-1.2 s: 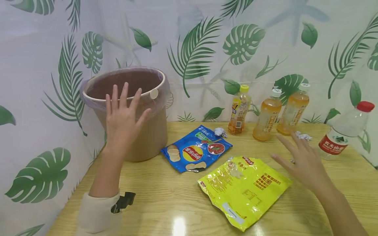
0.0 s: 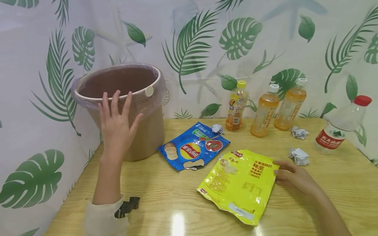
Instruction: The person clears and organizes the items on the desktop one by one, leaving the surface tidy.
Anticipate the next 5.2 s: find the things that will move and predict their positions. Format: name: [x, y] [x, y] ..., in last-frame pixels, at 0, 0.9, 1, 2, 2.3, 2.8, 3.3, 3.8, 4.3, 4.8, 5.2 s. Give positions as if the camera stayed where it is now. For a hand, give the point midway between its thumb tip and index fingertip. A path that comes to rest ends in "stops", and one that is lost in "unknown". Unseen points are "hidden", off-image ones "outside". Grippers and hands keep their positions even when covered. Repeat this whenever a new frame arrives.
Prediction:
yellow snack bag: [241, 184] [239, 183] [239, 183] [242, 178] [243, 178] [242, 174] [240, 164] [236, 148] [233, 128] [230, 111] [224, 95]
right hand: [272, 163] [268, 160] [269, 160] [270, 156] [269, 157] [268, 153] [269, 144] [266, 133] [266, 117] [264, 102] [260, 89]

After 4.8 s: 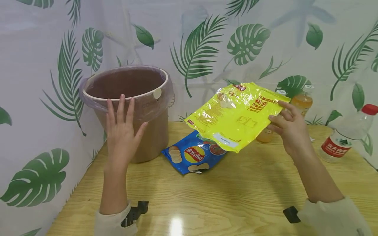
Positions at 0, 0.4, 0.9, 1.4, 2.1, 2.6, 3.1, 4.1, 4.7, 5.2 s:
yellow snack bag: [237, 115] [232, 100] [222, 79] [203, 66] [177, 58] [166, 66] [158, 74] hidden hidden hidden
right hand: [272, 108] [268, 95] [261, 76] [241, 65] [209, 59] [192, 63] [182, 72] [180, 80] [204, 99] [224, 125]

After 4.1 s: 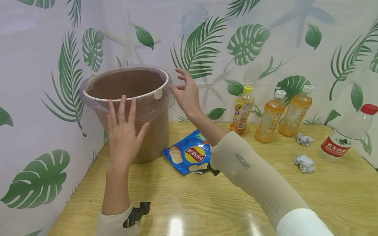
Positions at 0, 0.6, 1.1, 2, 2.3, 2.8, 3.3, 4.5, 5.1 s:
blue Lay's chip bag: [193, 153] [193, 153] [193, 153] [200, 151] [201, 152] [201, 151] [205, 153] [206, 148] [205, 147]
right hand: [181, 81] [204, 99] [225, 125] [233, 145] [231, 147] [228, 147] [231, 145] stops

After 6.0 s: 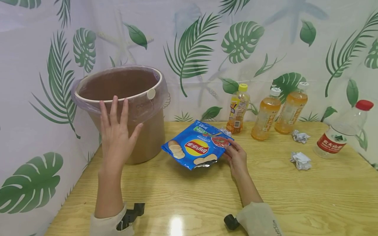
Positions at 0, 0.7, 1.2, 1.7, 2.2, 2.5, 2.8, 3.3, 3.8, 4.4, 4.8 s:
blue Lay's chip bag: [197, 146] [204, 138] [208, 128] [212, 117] [212, 99] [208, 91] [202, 79] [187, 70] [171, 65] [161, 68] [154, 72]
right hand: [230, 140] [237, 135] [244, 126] [250, 117] [254, 101] [250, 91] [245, 80] [225, 69] [204, 63] [188, 66] [178, 71]

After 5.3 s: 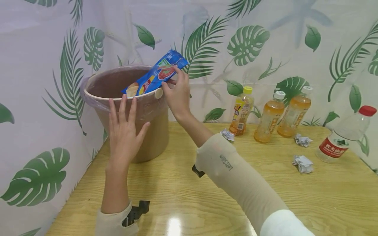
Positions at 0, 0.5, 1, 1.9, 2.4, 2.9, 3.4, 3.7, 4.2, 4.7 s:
right hand: [175, 78] [174, 81] [183, 87] [250, 113] [297, 133] [305, 149] [299, 156] [298, 157] unknown

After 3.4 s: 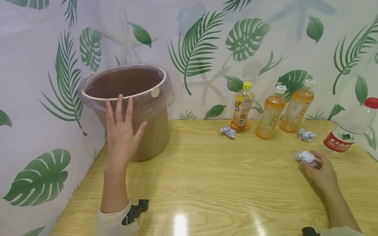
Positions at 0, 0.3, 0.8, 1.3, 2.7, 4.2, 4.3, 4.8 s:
crumpled white paper ball: [307, 159] [306, 159] [306, 159] [306, 159] [288, 150] [234, 127] [229, 125] [210, 116]

